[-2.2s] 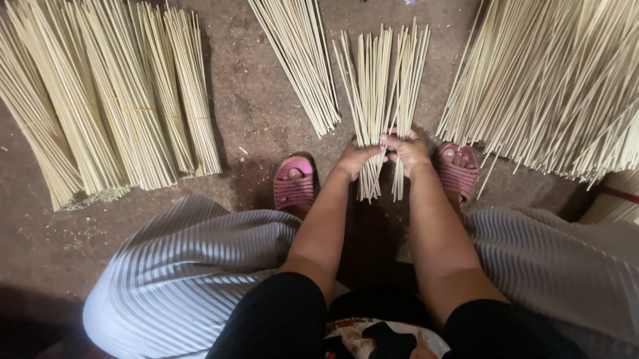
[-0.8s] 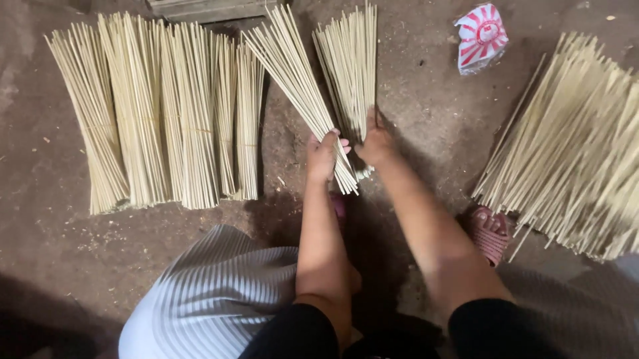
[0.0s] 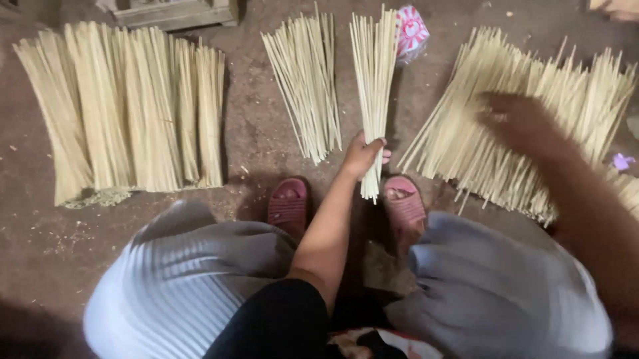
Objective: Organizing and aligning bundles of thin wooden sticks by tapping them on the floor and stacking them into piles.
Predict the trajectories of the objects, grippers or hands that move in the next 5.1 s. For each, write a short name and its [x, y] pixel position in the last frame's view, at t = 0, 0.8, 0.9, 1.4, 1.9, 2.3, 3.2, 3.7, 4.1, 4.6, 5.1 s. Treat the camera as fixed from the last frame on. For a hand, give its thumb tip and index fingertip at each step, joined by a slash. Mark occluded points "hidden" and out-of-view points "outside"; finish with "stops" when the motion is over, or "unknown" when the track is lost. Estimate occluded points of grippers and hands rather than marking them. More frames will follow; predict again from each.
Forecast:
bunch of thin wooden sticks: [373, 95] [378, 127] [376, 134] [378, 129] [371, 138] stops
bunch of thin wooden sticks: hidden hidden hidden [399, 142] [404, 126] [400, 129] [394, 135] [397, 131] [397, 129] [404, 132] [402, 132]
left hand: [384, 140]/[381, 135] [387, 161]/[379, 155] [391, 169]/[381, 158] [385, 169]/[377, 162] [369, 172]/[365, 165] [374, 171]/[369, 165] [375, 173]/[372, 167] [371, 171]/[367, 168] [372, 171]/[367, 170] [380, 170]/[376, 165] [379, 170]/[374, 167]
right hand: [478, 111]/[478, 95] [399, 147]/[404, 143] [388, 157]/[389, 154] [396, 151]/[393, 154] [394, 148]/[396, 151] [382, 150]/[386, 154] [386, 161]/[392, 164] [388, 155]/[393, 157] [381, 149]/[386, 154] [381, 156]/[388, 157] [381, 157]/[392, 153]

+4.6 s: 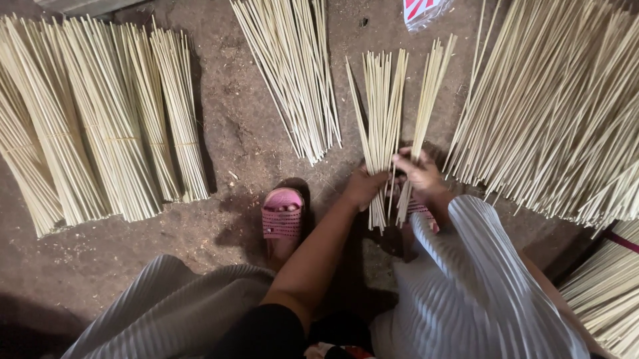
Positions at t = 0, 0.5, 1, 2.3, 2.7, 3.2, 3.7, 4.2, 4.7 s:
bunch of thin wooden sticks: [379, 135] [378, 134] [379, 137] [382, 139] [292, 72] [245, 64] [245, 67] [350, 41] [455, 119]
bunch of thin wooden sticks: [420, 125] [418, 124] [418, 125] [421, 125] [383, 75] [291, 51] [288, 65] hidden hidden
left hand: [390, 173]/[386, 164] [389, 174]/[383, 167] [387, 169]/[381, 166] [392, 171]/[386, 169] [334, 121]/[332, 117] [266, 94]/[267, 93] [265, 98]/[257, 91] [362, 115]/[368, 116] [482, 143]/[454, 127]
right hand: [390, 158]/[400, 154] [390, 158]/[405, 149] [403, 168]/[416, 159] [396, 162]/[407, 152] [369, 122]/[371, 111] [292, 111]/[307, 82] [311, 129]/[313, 101] [495, 135]/[519, 133] [482, 166]/[493, 167]

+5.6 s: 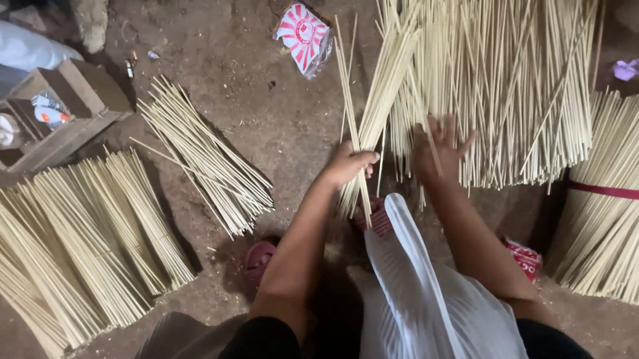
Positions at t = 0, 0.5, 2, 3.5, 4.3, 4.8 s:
bunch of thin wooden sticks: [373, 115] [388, 107] [408, 131] [333, 158] [331, 160] [327, 161]
left hand: [375, 157]/[372, 158] [383, 163]/[377, 161] [352, 165]/[350, 152] [350, 205]/[348, 198] [349, 211]/[343, 204] [347, 211]/[340, 203]
right hand: [421, 148]/[421, 127] [420, 159]/[403, 155] [343, 157]/[364, 128] [353, 197]/[362, 191] [358, 190]/[364, 189] [361, 197]/[367, 189]

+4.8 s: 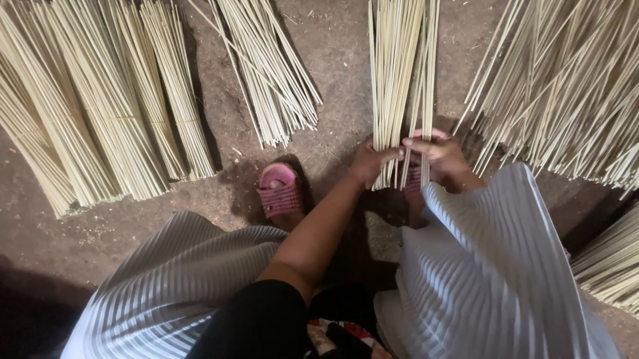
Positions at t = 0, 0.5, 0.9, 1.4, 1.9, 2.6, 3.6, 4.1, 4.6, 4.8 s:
left hand: [395, 153]/[387, 144] [388, 152]/[384, 143] [390, 152]/[386, 145] [401, 150]/[394, 142] [386, 148]/[381, 146] [393, 151]/[385, 143] [393, 149]/[384, 144] [381, 147]/[377, 139] [389, 151]/[381, 142] [394, 149]/[386, 140]

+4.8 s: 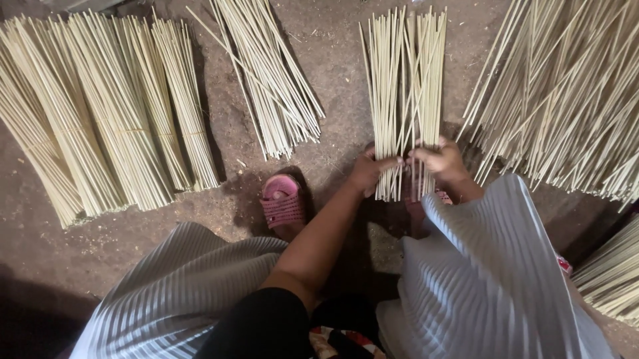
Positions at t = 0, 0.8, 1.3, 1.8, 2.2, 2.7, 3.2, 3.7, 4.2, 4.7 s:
bunch of thin wooden sticks: [385, 105] [385, 106] [378, 95] [378, 98] [368, 84] [368, 96] [368, 96] [370, 101] stops
bunch of thin wooden sticks: [426, 103] [429, 101] [419, 93] [420, 93] [416, 85] [414, 95] [412, 93] [412, 97] stops
left hand: [396, 159]/[389, 150] [388, 159]/[380, 152] [389, 154]/[381, 147] [380, 150]/[374, 142] [368, 140]/[363, 135] [372, 145]/[366, 141] [377, 144]/[373, 138] [372, 143]/[367, 138] [377, 148]/[374, 142] [371, 149]/[366, 144]
right hand: [417, 160]/[416, 155] [408, 157]/[421, 144] [401, 146]/[417, 137] [395, 144]/[414, 135] [392, 133]/[392, 125] [395, 125]/[398, 126] [383, 129]/[390, 126] [385, 129]/[393, 127] [382, 128]/[392, 127] [382, 138]/[393, 137]

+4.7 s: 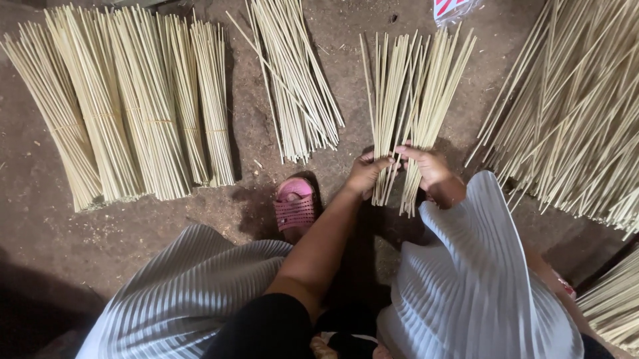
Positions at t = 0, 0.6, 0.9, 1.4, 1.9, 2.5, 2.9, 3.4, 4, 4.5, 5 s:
bunch of thin wooden sticks: [386, 118] [388, 118] [388, 119] [393, 119] [388, 119] [395, 123] [338, 53] [205, 47] [233, 79] [286, 41] [487, 55]
bunch of thin wooden sticks: [428, 118] [427, 118] [425, 118] [425, 117] [423, 119] [429, 123] [437, 135] [325, 28] [291, 48] hidden hidden
left hand: [384, 159]/[379, 154] [396, 157]/[392, 153] [387, 161]/[383, 157] [386, 161]/[384, 160] [393, 158]/[388, 157] [395, 162]/[392, 162] [354, 124]/[346, 120] [229, 99]/[227, 88] [258, 126]/[262, 134] [273, 122]/[274, 131] [451, 118]/[451, 120]
right hand: [396, 149]/[406, 150] [398, 152]/[407, 152] [396, 151]/[404, 151] [396, 151]/[404, 151] [395, 149]/[404, 148] [405, 167]/[414, 170] [414, 188]/[421, 181] [322, 78]/[328, 62] [302, 115]/[312, 64] [610, 56]/outside [552, 120]/[596, 119]

